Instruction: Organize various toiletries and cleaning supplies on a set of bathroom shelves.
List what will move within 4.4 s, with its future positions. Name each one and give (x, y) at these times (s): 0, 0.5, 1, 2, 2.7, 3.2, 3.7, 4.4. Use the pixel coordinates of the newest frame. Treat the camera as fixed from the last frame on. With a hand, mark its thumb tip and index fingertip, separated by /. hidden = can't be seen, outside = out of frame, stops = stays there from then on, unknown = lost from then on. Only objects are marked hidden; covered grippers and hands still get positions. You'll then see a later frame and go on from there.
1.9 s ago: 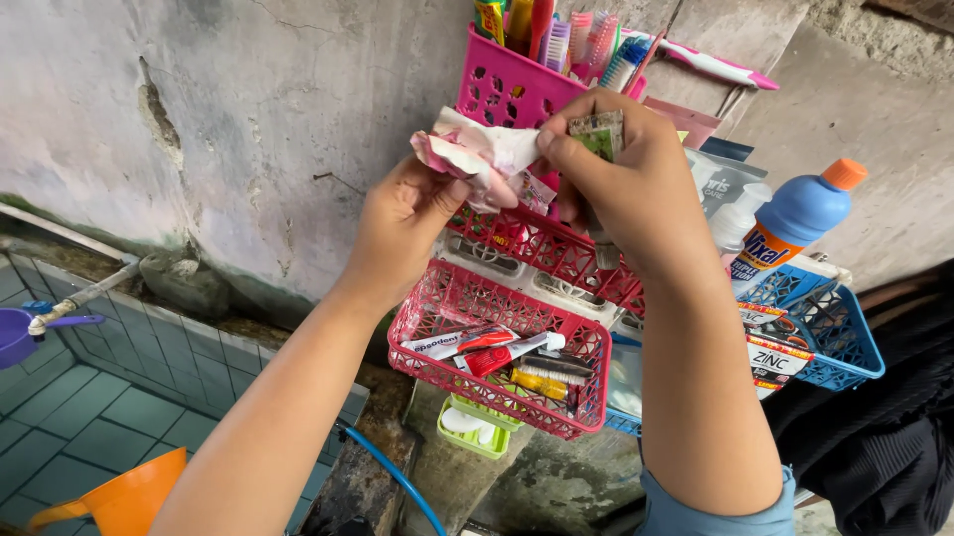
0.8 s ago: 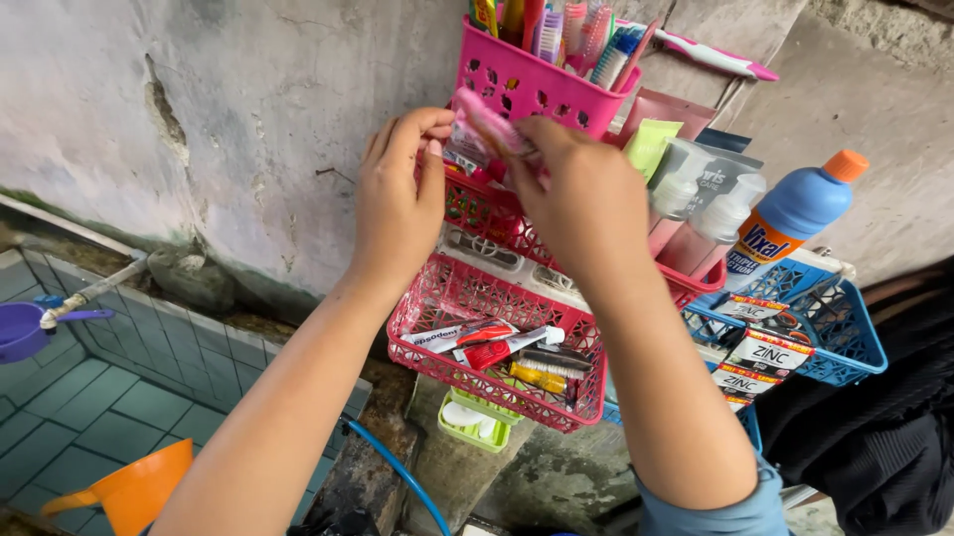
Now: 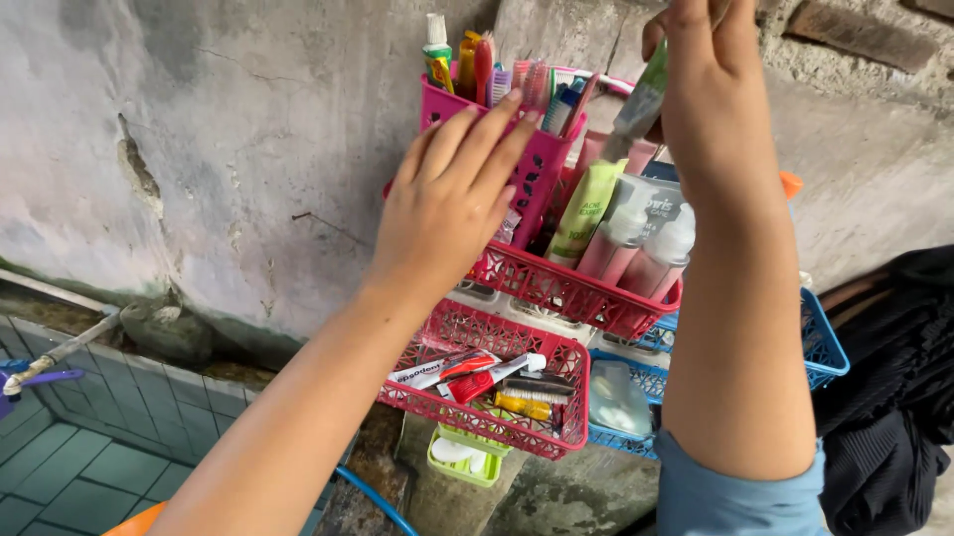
small green and silver tube: (641, 101) (635, 24) (580, 53) hidden hidden hidden hidden hidden
pink toothbrush holder with contents: (507, 155) (495, 159) (494, 151) (480, 148) (466, 127) (483, 135) (512, 128) (512, 148)
pink Rinso detergent packet: hidden hidden hidden hidden hidden hidden (568, 145) (634, 25)
left hand: (508, 189)/(520, 123) (512, 161)/(523, 110) (514, 157)/(525, 94) (513, 167)/(538, 120) (500, 159)/(526, 110) (506, 174)/(520, 150) (533, 163)/(516, 135) (537, 140)/(546, 106)
right hand: outside outside (564, 16)/(576, 2) (617, 94)/(607, 96) (544, 197)/(525, 186) (560, 163)/(551, 153) (561, 111)/(557, 103) outside/(686, 2)

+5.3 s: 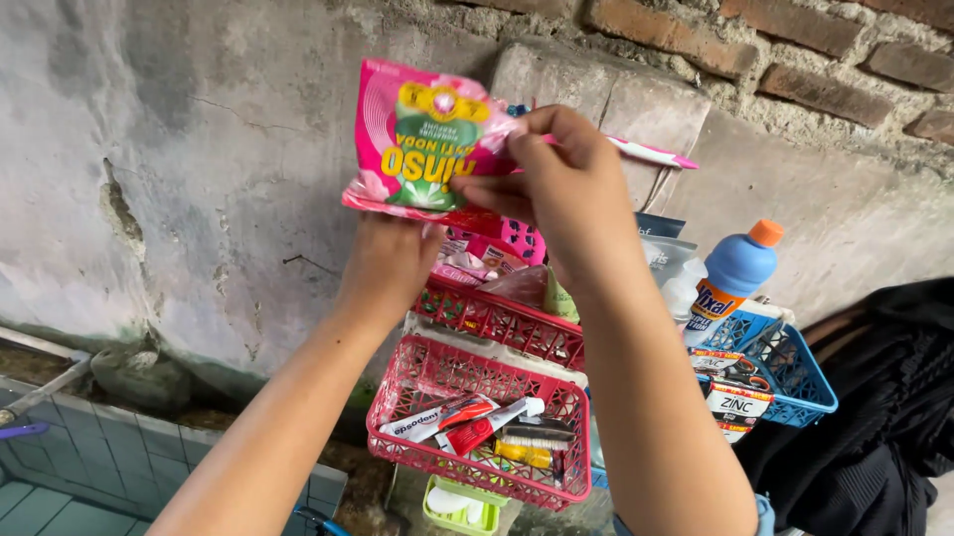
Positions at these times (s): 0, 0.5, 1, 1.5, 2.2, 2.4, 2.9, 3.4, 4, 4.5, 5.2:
pink toothbrush holder with contents: (499, 231) (499, 207) (487, 180) (488, 176) (497, 195) (485, 193) (489, 193) (507, 203) stops
pink Rinso detergent packet: (429, 143) (499, 173) (505, 234) (480, 231) (531, 258) (531, 254) (420, 212) (420, 212) (420, 212) hidden hidden
blue Vixal cleaner bottle: (726, 286) (726, 286) (726, 286) (726, 286) (726, 286) (726, 286) (726, 286) (726, 286) (726, 286) (856, 272) (764, 255)
left hand: (438, 228)/(435, 192) (469, 213)/(432, 132) (451, 203)/(439, 134) (430, 182)/(417, 129) (535, 246)/(568, 170) (523, 234)/(570, 167) (526, 214)/(568, 186) (529, 233)/(570, 203) (740, 500)/(763, 472) (738, 343)/(737, 306) (721, 301)/(694, 252)
right hand: (526, 128)/(516, 136) (559, 154)/(549, 160) (540, 224)/(540, 200) (506, 228)/(523, 212) (579, 297)/(554, 295) (572, 302)/(551, 291) (554, 300)/(537, 286) (620, 220)/(596, 215) (794, 338)/(819, 328) (749, 295)/(775, 270) (725, 317)/(697, 323)

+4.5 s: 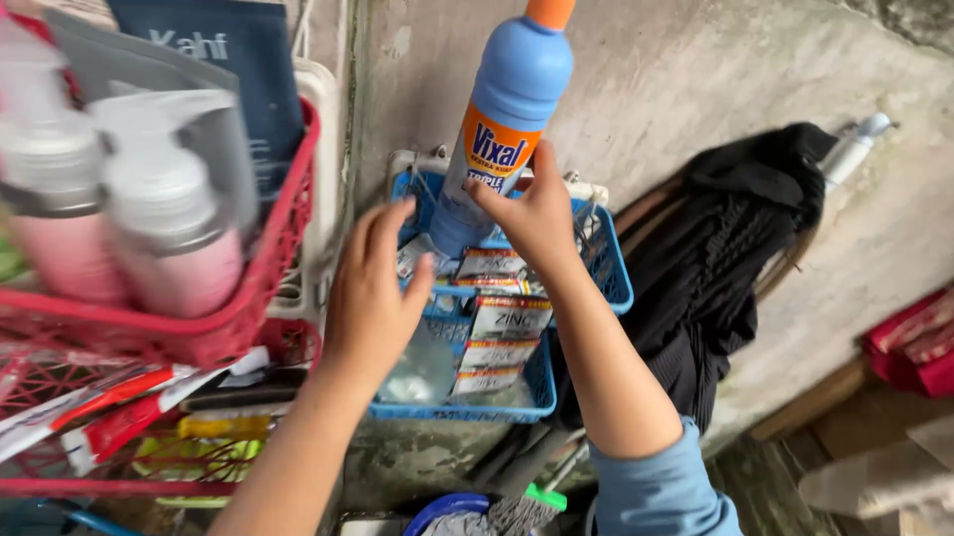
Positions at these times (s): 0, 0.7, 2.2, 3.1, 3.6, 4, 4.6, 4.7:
blue Vixal cleaner bottle: (502, 131) (424, 120) (399, 99) (455, 133) (441, 147) (445, 155) (447, 170) (447, 170)
white and gold Pantene sachets: (417, 258) (417, 258) (470, 248) hidden hidden hidden hidden hidden
single Zinc shampoo sachet: hidden hidden hidden (499, 234) (533, 256) (519, 255) (463, 259) (455, 265)
left hand: (428, 260)/(410, 207) (429, 197)/(354, 126) (446, 183)/(356, 106) (466, 219)/(411, 160) (454, 235)/(385, 167) (448, 240)/(367, 156) (426, 273)/(432, 253) (422, 271)/(426, 262)
right hand: (468, 185)/(509, 142) (442, 219)/(415, 232) (525, 202)/(529, 194) (514, 230)/(516, 224) (544, 252)/(549, 243) (527, 232)/(517, 230) (477, 234)/(458, 244) (471, 234)/(455, 254)

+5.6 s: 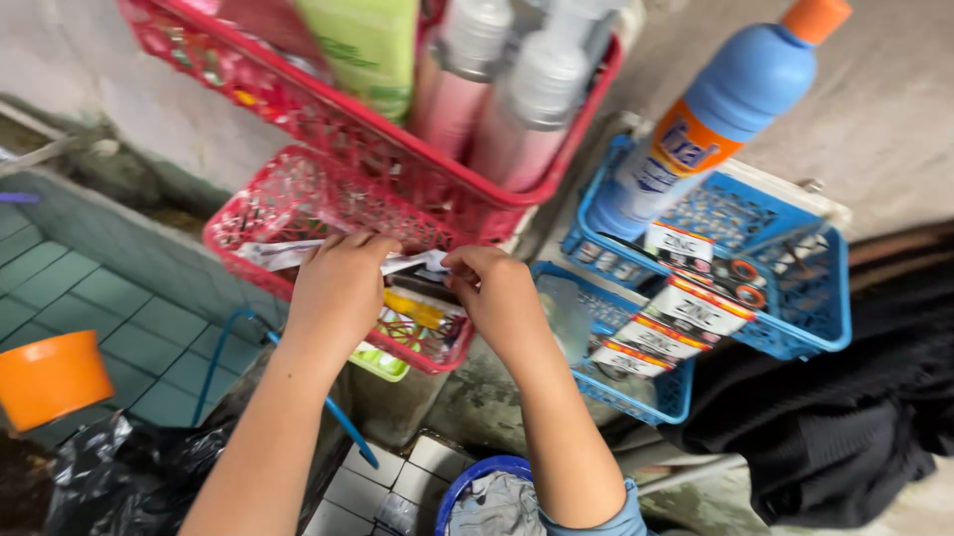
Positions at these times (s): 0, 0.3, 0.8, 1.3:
single Zinc shampoo sachet: (417, 264) (401, 268) (429, 271) (442, 290)
left hand: (382, 271)/(402, 252) (355, 294)/(368, 271) (423, 301)/(429, 300) (432, 315)/(431, 279)
right hand: (447, 283)/(448, 264) (423, 298)/(431, 277) (440, 313)/(448, 301) (459, 304)/(454, 282)

